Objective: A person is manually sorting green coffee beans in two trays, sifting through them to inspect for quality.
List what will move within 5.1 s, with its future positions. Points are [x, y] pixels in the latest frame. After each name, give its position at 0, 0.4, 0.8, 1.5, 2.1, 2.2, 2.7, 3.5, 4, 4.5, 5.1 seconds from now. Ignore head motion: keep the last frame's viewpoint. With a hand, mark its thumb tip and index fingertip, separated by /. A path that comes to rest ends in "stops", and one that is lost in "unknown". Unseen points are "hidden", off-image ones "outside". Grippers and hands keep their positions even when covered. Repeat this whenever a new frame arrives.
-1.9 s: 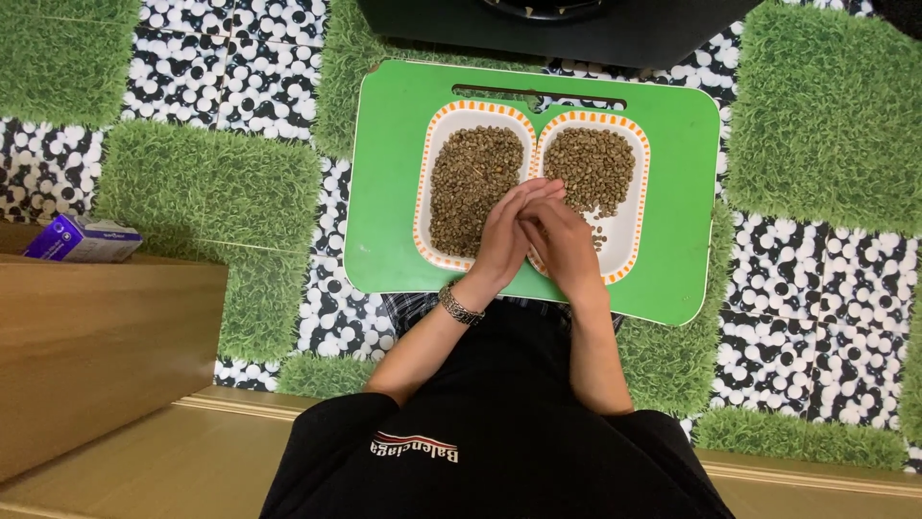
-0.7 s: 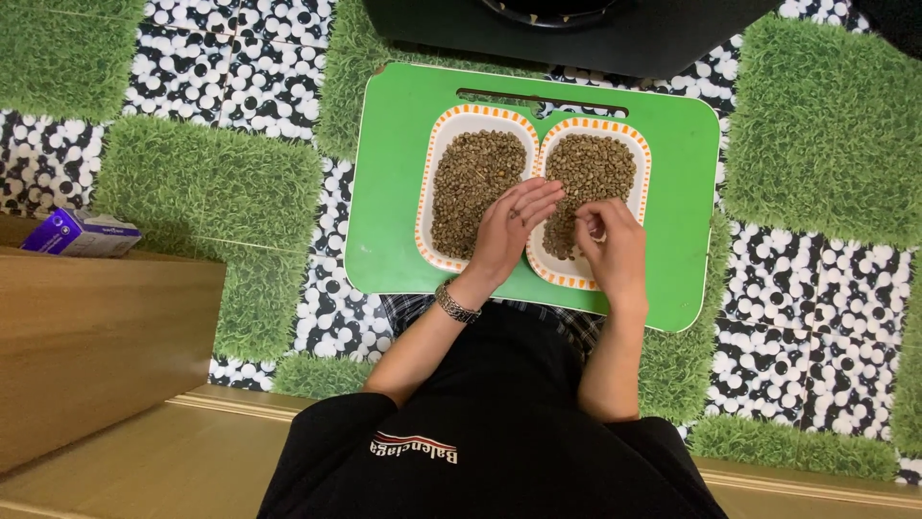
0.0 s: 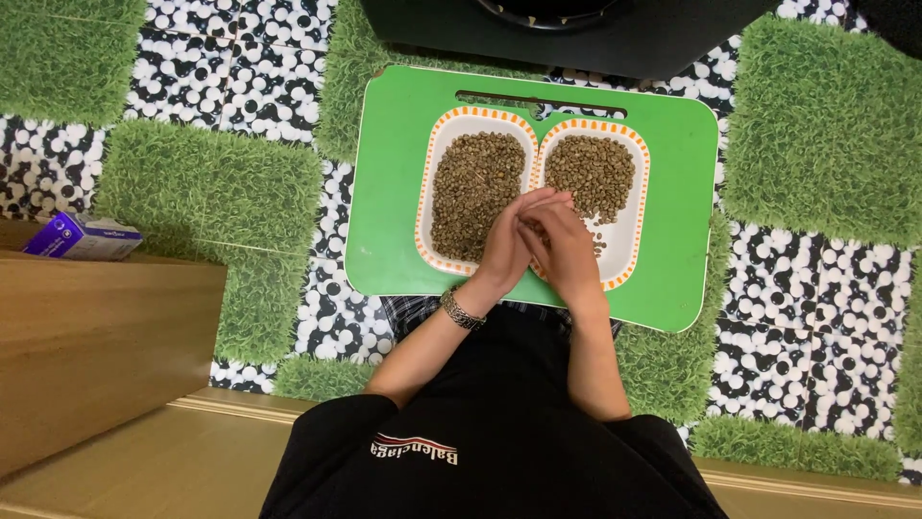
handful of green coffee beans: hidden hidden hidden hidden hidden hidden hidden hidden [467, 169] [471, 184] [472, 188]
left hand: [521, 198]/[553, 187] [524, 198]/[560, 187] [536, 206]/[556, 184] [528, 210]/[537, 175] [566, 227]/[583, 187] [564, 224]/[582, 188] [554, 203]/[575, 181] [446, 178]/[450, 150] [459, 186]/[453, 158] [452, 183]/[464, 162] [451, 197]/[463, 165]
right hand: [518, 230]/[520, 217] [528, 227]/[528, 215] [535, 227]/[534, 217] [562, 222]/[563, 219] [550, 232]/[553, 220] [549, 230]/[552, 218] [546, 232]/[548, 223] [537, 224]/[539, 208] [472, 181]/[485, 157] [504, 177]/[477, 162] [524, 186]/[485, 171]

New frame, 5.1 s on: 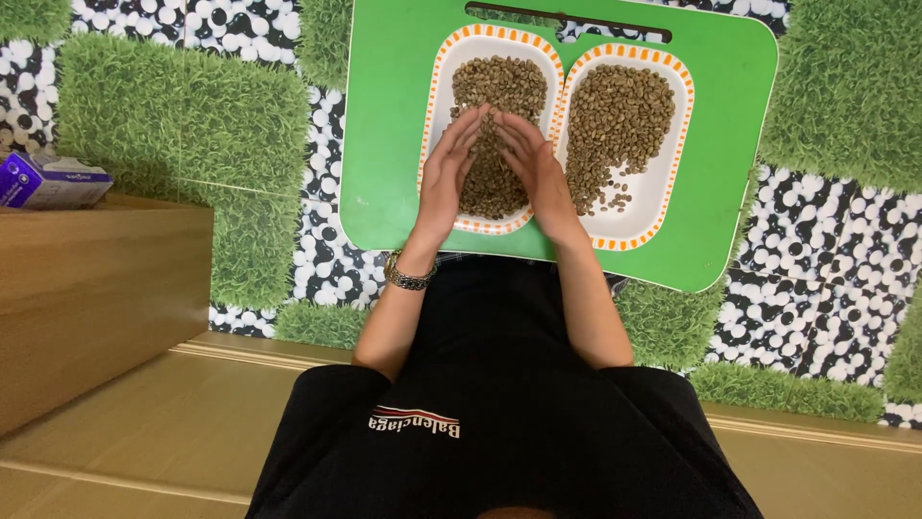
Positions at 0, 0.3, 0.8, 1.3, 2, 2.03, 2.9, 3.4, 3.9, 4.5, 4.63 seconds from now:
left hand: [462, 146]/[477, 105] [464, 149]/[475, 105] [466, 146]/[474, 104] [515, 175]/[529, 114] [450, 129]/[469, 116] [450, 128]/[468, 115] [511, 124]/[492, 107] [507, 121]/[490, 131] [498, 109]/[490, 141] [532, 138]/[529, 157] [527, 138]/[541, 151]
right hand: [554, 140]/[504, 114] [558, 137]/[509, 111] [561, 128]/[511, 111] [551, 130]/[503, 117] [657, 121]/[624, 111] [650, 122]/[620, 112] [582, 143]/[569, 129] [579, 146]/[567, 130] [560, 122]/[526, 105] [536, 108]/[492, 105] [539, 106]/[500, 101]

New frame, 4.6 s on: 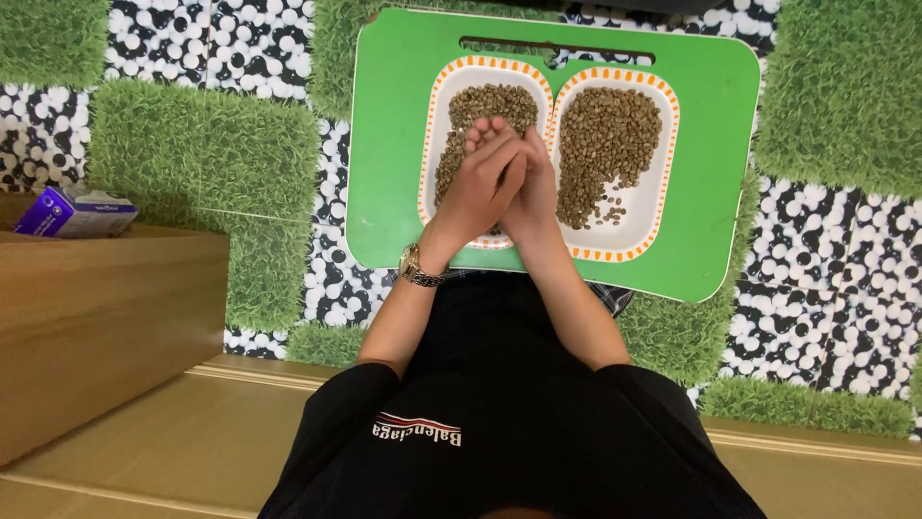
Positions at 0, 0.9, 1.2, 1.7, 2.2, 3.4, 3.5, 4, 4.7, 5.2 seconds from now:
small handful of green coffee beans: hidden [520, 176] [508, 181] [486, 171] [489, 175] [489, 179] [488, 179] [477, 176] [486, 180] [484, 181]
left hand: [521, 151]/[535, 163] [484, 151]/[504, 125] [476, 146]/[514, 131] [461, 135]/[500, 103] [467, 140]/[504, 116] [474, 145]/[514, 126] [472, 145]/[511, 127] [458, 139]/[489, 125] [461, 145]/[501, 128] [470, 147]/[507, 134]
right hand: [537, 124]/[499, 121] [571, 133]/[496, 134] [562, 143]/[481, 133] [482, 192]/[494, 165] [494, 184]/[494, 174] [491, 193]/[487, 172] [491, 189]/[486, 174] [525, 178]/[519, 169] [487, 208]/[489, 169] [482, 191]/[479, 176]

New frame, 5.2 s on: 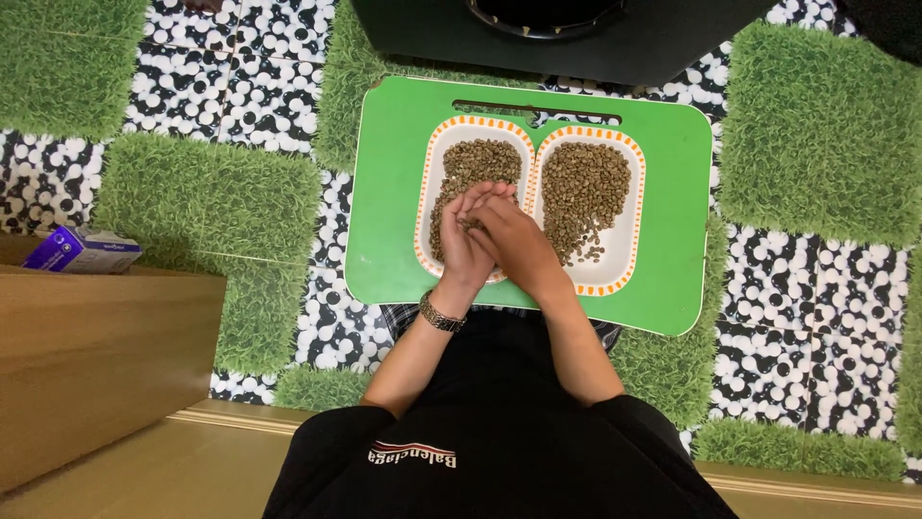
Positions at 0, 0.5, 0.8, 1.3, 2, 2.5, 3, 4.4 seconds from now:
left hand: [458, 196]/[489, 183] [453, 190]/[481, 180] [442, 189]/[468, 175] [462, 193]/[497, 181] [454, 195]/[484, 183] [449, 193]/[475, 180] [442, 188]/[477, 171] [448, 196]/[474, 185]
right hand: [469, 232]/[466, 219] [488, 220]/[488, 213] [564, 207]/[573, 187] [473, 245]/[477, 211] [470, 224]/[466, 218] [505, 221]/[503, 211] [511, 226]/[513, 200] [545, 211]/[546, 204]

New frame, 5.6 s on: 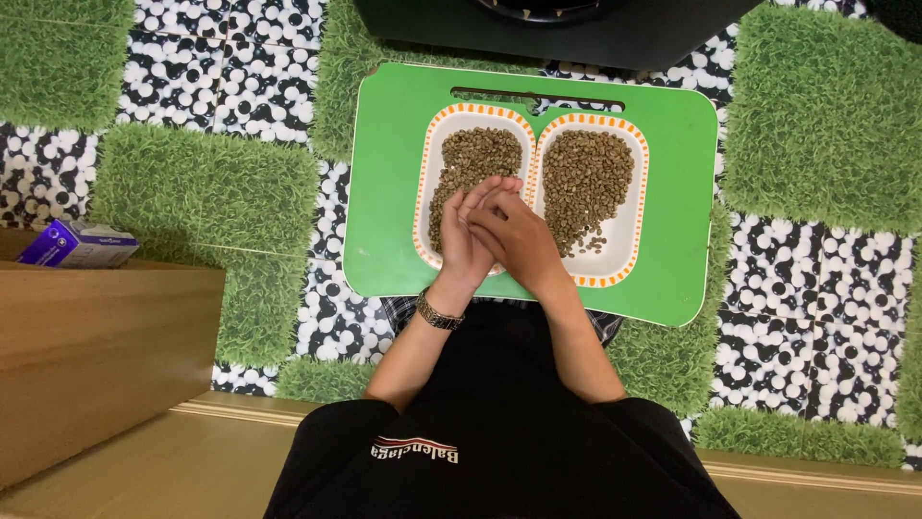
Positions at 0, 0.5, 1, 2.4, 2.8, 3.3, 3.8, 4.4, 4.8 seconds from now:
left hand: [457, 192]/[499, 177] [458, 192]/[498, 179] [469, 192]/[506, 180] [456, 189]/[496, 170] [461, 193]/[500, 175] [463, 194]/[499, 179] [467, 192]/[503, 181] [437, 186]/[471, 170] [400, 190]/[421, 174]
right hand: [470, 228]/[465, 218] [472, 233]/[468, 222] [474, 228]/[478, 222] [487, 230]/[492, 209] [475, 229]/[480, 218] [476, 230]/[483, 223] [472, 225]/[476, 217] [523, 214]/[523, 210] [591, 213]/[602, 195]

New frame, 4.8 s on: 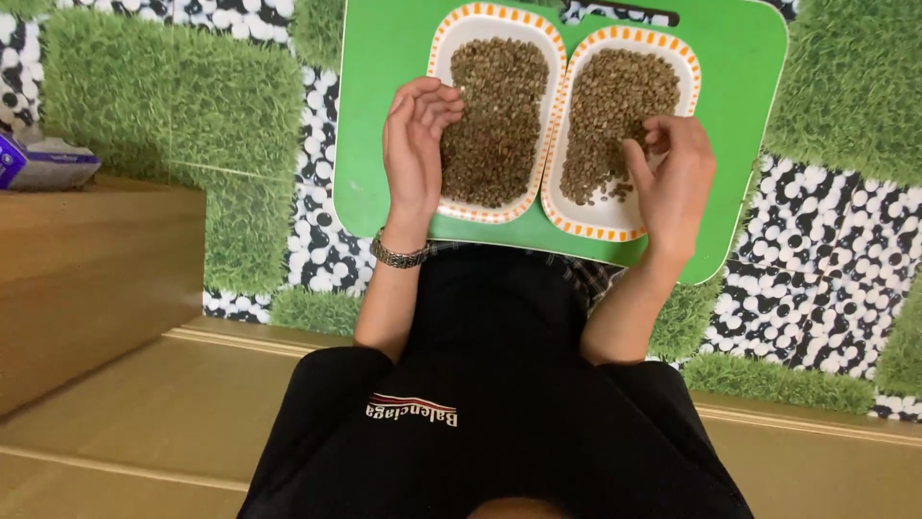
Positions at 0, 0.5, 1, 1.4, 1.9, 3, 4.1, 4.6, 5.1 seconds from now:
left hand: [408, 101]/[437, 82] [400, 100]/[422, 88] [403, 101]/[426, 93] [425, 103]/[446, 76] [451, 92]/[486, 55] [455, 99]/[492, 58] [449, 85]/[488, 41] stops
right hand: [631, 149]/[649, 128] [451, 149]/[480, 93] [467, 130]/[484, 95] [470, 107]/[487, 111] [495, 61]/[481, 83] [570, 81]/[498, 57] [578, 62]/[503, 6] [579, 62]/[504, 5] [576, 67]/[508, 19]

